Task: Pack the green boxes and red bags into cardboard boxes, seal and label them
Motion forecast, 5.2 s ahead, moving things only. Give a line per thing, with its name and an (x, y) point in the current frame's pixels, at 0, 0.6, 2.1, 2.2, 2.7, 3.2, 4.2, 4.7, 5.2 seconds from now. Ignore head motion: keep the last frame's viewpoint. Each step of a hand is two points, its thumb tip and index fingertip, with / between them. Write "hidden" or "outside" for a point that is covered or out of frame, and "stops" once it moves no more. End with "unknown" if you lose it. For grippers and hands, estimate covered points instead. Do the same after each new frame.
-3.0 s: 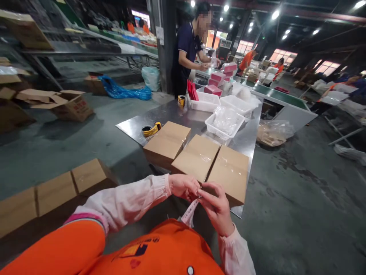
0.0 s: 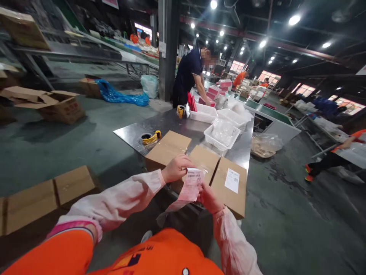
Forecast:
strip of shipping labels: (188, 192) (184, 193) (160, 181) (164, 184) (160, 179) (155, 174) (47, 192) (61, 180) (78, 184)
white shipping label: (193, 182) (190, 186) (199, 163) (199, 163) (199, 163) hidden hidden hidden hidden
white shipping label: hidden hidden (167, 164) (174, 167) (162, 172) (168, 149) hidden hidden hidden
left hand: (193, 170)/(197, 172) (184, 190)/(192, 167) (162, 186)/(165, 188) (164, 185)/(165, 185) (161, 170)/(156, 179) (158, 168)/(162, 169) (51, 185)/(63, 183) (62, 176)/(66, 179) (79, 185)/(83, 184)
right hand: (203, 182)/(192, 182) (191, 190)/(194, 190) (172, 174)/(174, 167) (167, 174)/(164, 175) (164, 171)/(162, 170) (177, 137)/(179, 138) (55, 167)/(70, 172) (55, 175)/(62, 176) (72, 168)/(75, 167)

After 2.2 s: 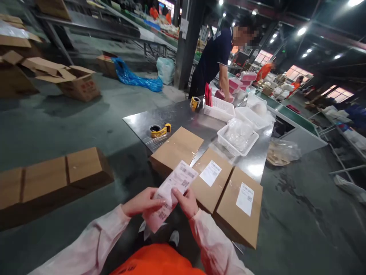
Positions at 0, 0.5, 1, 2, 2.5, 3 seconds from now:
strip of shipping labels: (169, 197) (164, 191) (159, 178) (49, 179) (70, 162) (87, 166)
white shipping label: (182, 178) (167, 182) (177, 151) hidden hidden hidden
left hand: (168, 201)/(169, 197) (167, 180)/(160, 188) (163, 175)/(167, 174) (54, 173)/(66, 171) (71, 159)/(75, 162) (87, 168)/(91, 167)
right hand: (173, 189)/(169, 184) (169, 182)/(168, 179) (188, 137)/(191, 138) (59, 154)/(75, 159) (64, 157)/(71, 158) (83, 149)/(86, 148)

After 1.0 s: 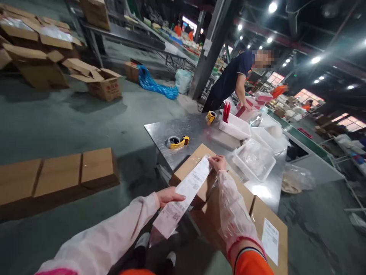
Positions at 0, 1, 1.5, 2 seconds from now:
strip of shipping labels: (179, 202) (72, 187) (88, 165) (100, 169)
left hand: (187, 201)/(188, 198) (78, 182)/(89, 179) (89, 161)/(91, 165) (100, 171)/(103, 170)
right hand: (210, 158)/(211, 159) (86, 161)/(97, 166) (84, 159)/(89, 160) (99, 151)/(101, 149)

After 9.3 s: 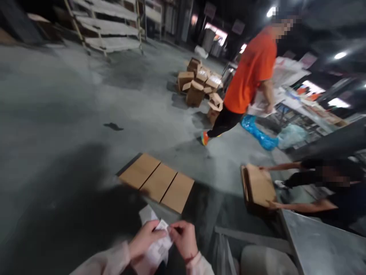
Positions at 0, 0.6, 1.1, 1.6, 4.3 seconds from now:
strip of shipping labels: (157, 243) (169, 210) (161, 215) (162, 217) (128, 197)
white shipping label: (162, 231) (173, 192) (168, 201) (174, 198) (168, 189)
right hand: (167, 228)/(166, 232) (181, 184)/(181, 184) (175, 184)/(175, 180) (177, 192)/(178, 191) (134, 190)/(133, 193)

